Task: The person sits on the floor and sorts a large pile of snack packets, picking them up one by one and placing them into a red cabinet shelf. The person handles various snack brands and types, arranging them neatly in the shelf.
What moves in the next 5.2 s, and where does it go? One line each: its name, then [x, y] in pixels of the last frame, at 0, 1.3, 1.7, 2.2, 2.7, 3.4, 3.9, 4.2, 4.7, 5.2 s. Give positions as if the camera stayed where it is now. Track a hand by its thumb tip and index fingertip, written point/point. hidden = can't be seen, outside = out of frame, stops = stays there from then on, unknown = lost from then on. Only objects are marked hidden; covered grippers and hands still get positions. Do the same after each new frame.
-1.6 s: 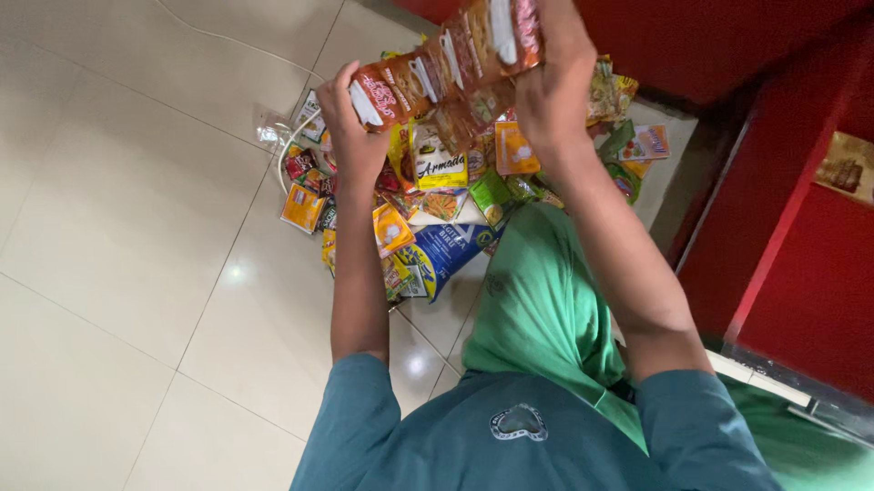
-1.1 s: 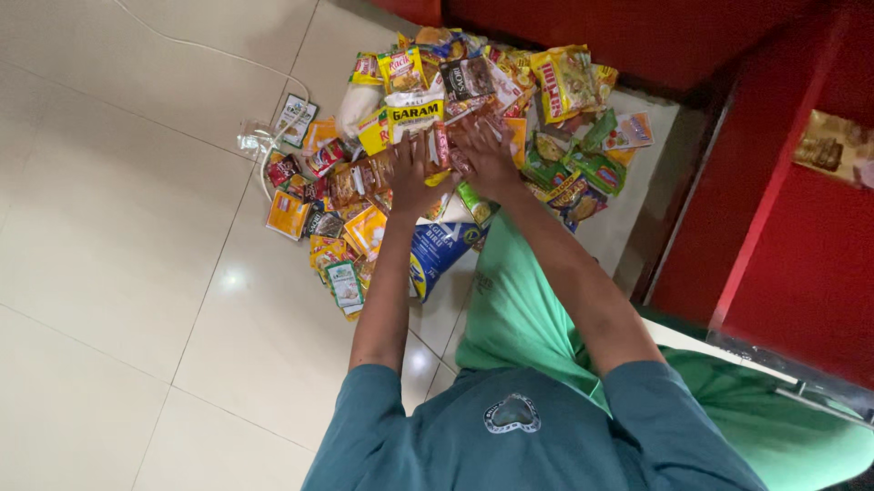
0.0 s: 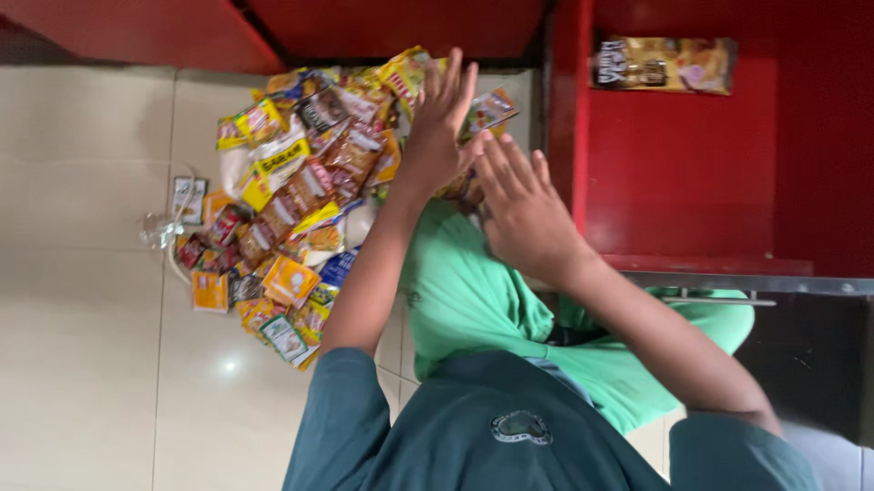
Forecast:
gold Ramen Yes packet: [664, 65] [671, 52] [676, 47] [683, 53] [690, 57] [685, 59] [688, 55] [682, 56] [689, 54] [695, 53]
small green and white packet: hidden [590, 40] [590, 40] [590, 40] [582, 44] [569, 31] [578, 56] stops
left hand: [484, 135]/[473, 66] [666, 104]/[690, 56] [647, 97]/[655, 47] [646, 100]/[661, 56] [623, 76]/[615, 48] [593, 68]/[592, 59] [631, 112]/[633, 72] [630, 109]/[621, 82] [637, 116]/[646, 74] [638, 114]/[662, 70]
right hand: [497, 218]/[484, 148] [710, 74]/[738, 50] [724, 73]/[741, 38] [717, 69]/[754, 45] [726, 69]/[770, 46] [717, 72]/[763, 45] [718, 72]/[765, 41] [713, 70]/[758, 46] [719, 72]/[764, 44] [724, 71]/[766, 45]

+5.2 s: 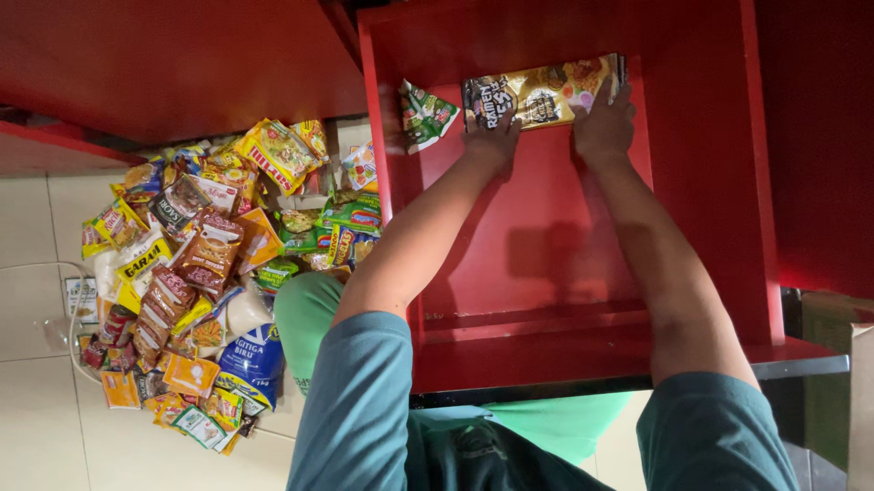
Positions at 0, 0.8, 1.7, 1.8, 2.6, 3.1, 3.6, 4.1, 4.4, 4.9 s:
small green and white packet: [426, 116] [406, 93] [411, 99] [412, 99] [425, 115] stops
left hand: [500, 169]/[516, 117] [457, 112]/[455, 105] [450, 97]/[445, 100] [449, 97]/[444, 99] [466, 100]/[465, 98] [473, 110]/[465, 100] [486, 133]/[479, 120] [467, 106]/[464, 100] [472, 112]/[475, 102] [492, 133]/[489, 122]
right hand: [576, 110]/[612, 77] [565, 111]/[611, 74] [560, 112]/[612, 71] [559, 112]/[611, 70] [554, 116]/[608, 74] [566, 113]/[624, 72] [536, 120]/[573, 74] [532, 127]/[558, 84] [529, 127]/[553, 91] [562, 105]/[623, 73]

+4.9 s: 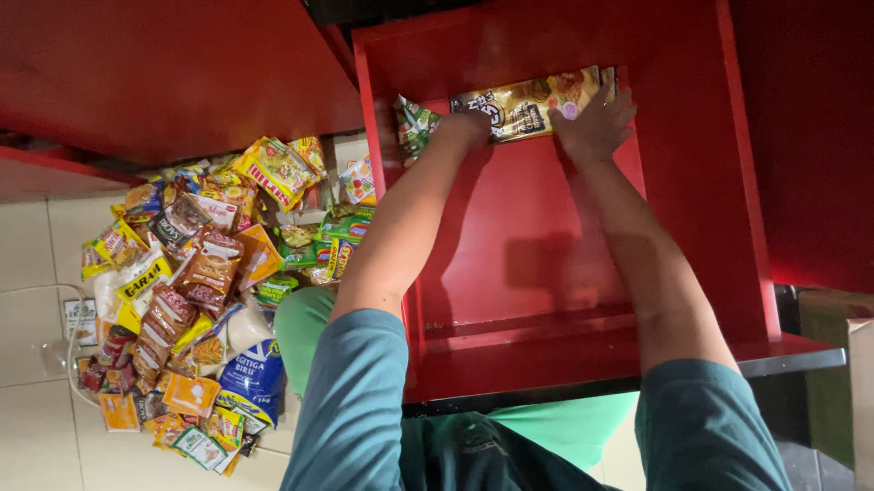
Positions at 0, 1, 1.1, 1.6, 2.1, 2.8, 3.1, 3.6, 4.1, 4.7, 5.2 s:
gold Ramen Yes packet: [533, 108] [524, 107] [523, 109] [520, 107] [523, 108] [500, 152] stops
white Desaku marinade sachet: [206, 352] [206, 352] [206, 352] [206, 352] [206, 352] [206, 352] [206, 352] [206, 352] [206, 352] [206, 352] [243, 353]
left hand: [484, 143]/[480, 133] [498, 157]/[513, 115] [497, 155]/[512, 115] [497, 158]/[514, 116] [505, 147]/[528, 88] [257, 385]/[216, 350] [220, 406]/[179, 388] [244, 376]/[203, 372] [242, 372]/[206, 369] [243, 364]/[197, 364] [235, 348]/[213, 351]
right hand: [549, 114]/[606, 83] [552, 122]/[595, 83] [548, 131]/[578, 84] [543, 168]/[555, 107] [546, 199]/[572, 126] [285, 476]/[264, 420] [256, 459]/[234, 403] [257, 374]/[238, 330] [261, 372]/[243, 327] [263, 371]/[239, 337] [266, 367]/[243, 329]

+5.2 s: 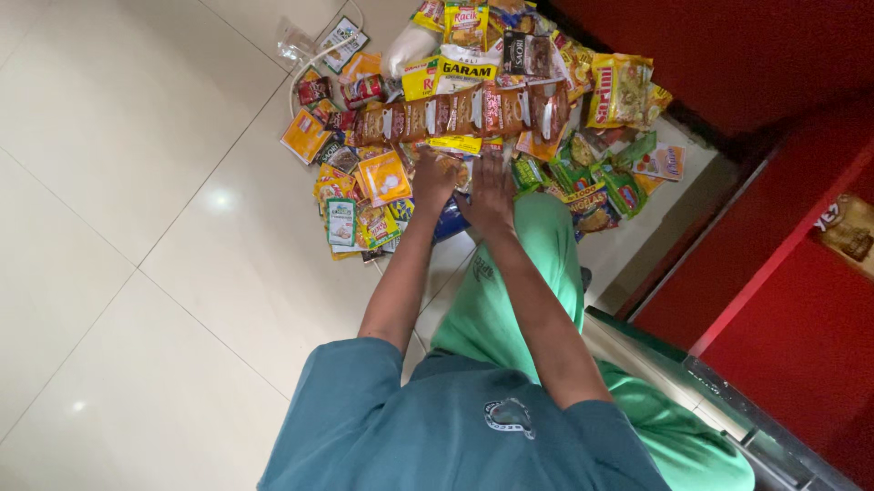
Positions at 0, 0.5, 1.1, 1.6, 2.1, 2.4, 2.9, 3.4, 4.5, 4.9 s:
white Desaku marinade sachet: [455, 170] [427, 173] [448, 115] [454, 120] [446, 114] [447, 114] [451, 118] [447, 116] [470, 133] [479, 141]
left hand: [458, 162]/[439, 147] [420, 183]/[415, 177] [440, 125]/[435, 120] [446, 123]/[447, 118] [440, 122]/[439, 118] [441, 122]/[440, 114] [443, 130]/[437, 114] [438, 126]/[434, 106] [466, 131]/[460, 107] [468, 93]/[462, 85]
right hand: [457, 198]/[479, 155] [446, 205]/[484, 149] [449, 202]/[484, 147] [477, 154]/[481, 118] [481, 162]/[484, 112] [473, 163]/[478, 117] [476, 165]/[479, 118] [474, 165]/[481, 121] [474, 134]/[481, 107] [478, 135]/[487, 108]

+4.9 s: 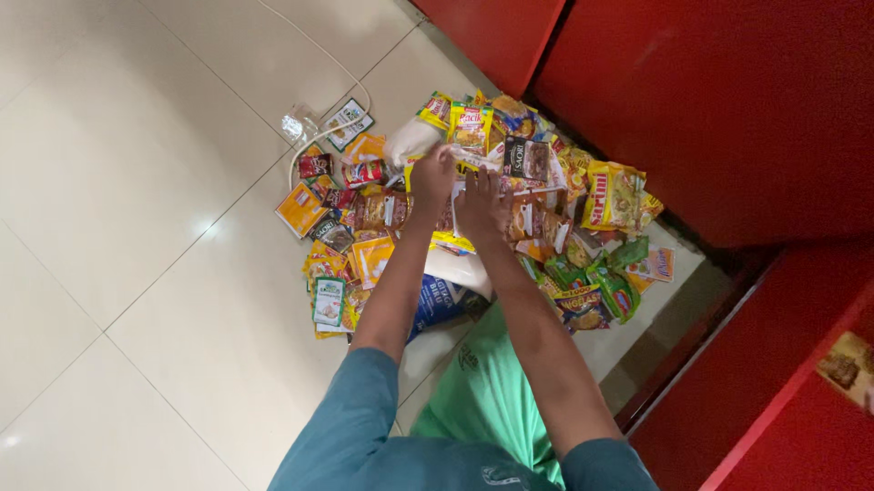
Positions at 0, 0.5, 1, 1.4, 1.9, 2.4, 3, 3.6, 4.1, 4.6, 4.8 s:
yellow Racik seasoning sachet: [470, 127] [468, 117] [429, 133] [429, 183] [421, 195] [427, 225] [525, 330] outside outside outside outside
left hand: [455, 156]/[450, 147] [460, 136]/[450, 138] [429, 157]/[417, 149] [434, 191]/[416, 181] [419, 193]/[413, 184] [418, 217]/[419, 215] [474, 277]/[476, 259] [733, 404]/[762, 322] outside outside outside
right hand: [462, 195]/[473, 171] [462, 195]/[471, 170] [464, 195]/[474, 170] [470, 190]/[478, 168] [459, 224]/[476, 195] [461, 223]/[478, 196] [525, 377]/[562, 326] outside outside outside outside

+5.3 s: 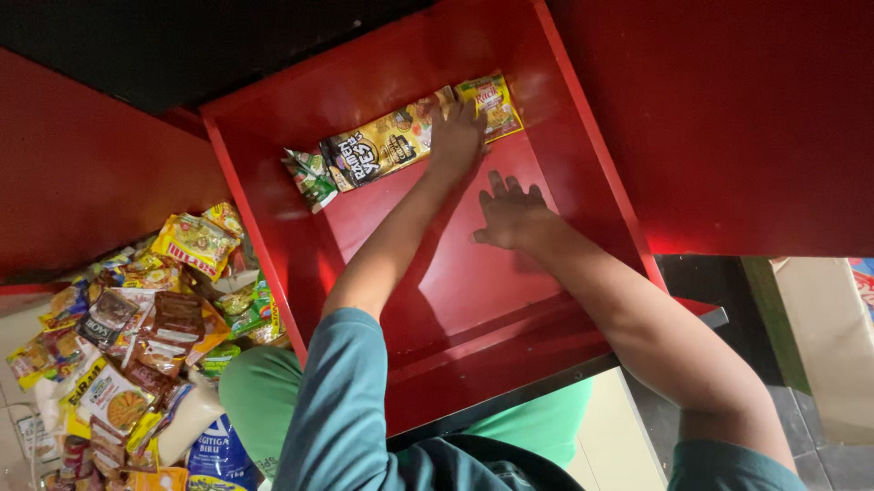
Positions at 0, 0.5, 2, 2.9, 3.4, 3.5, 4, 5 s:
left hand: [487, 148]/[481, 111] [472, 145]/[477, 115] [462, 141]/[468, 117] [461, 143]/[472, 126] [436, 154]/[436, 108] [425, 154]/[434, 111] [441, 146]/[454, 127] [442, 169]/[421, 120]

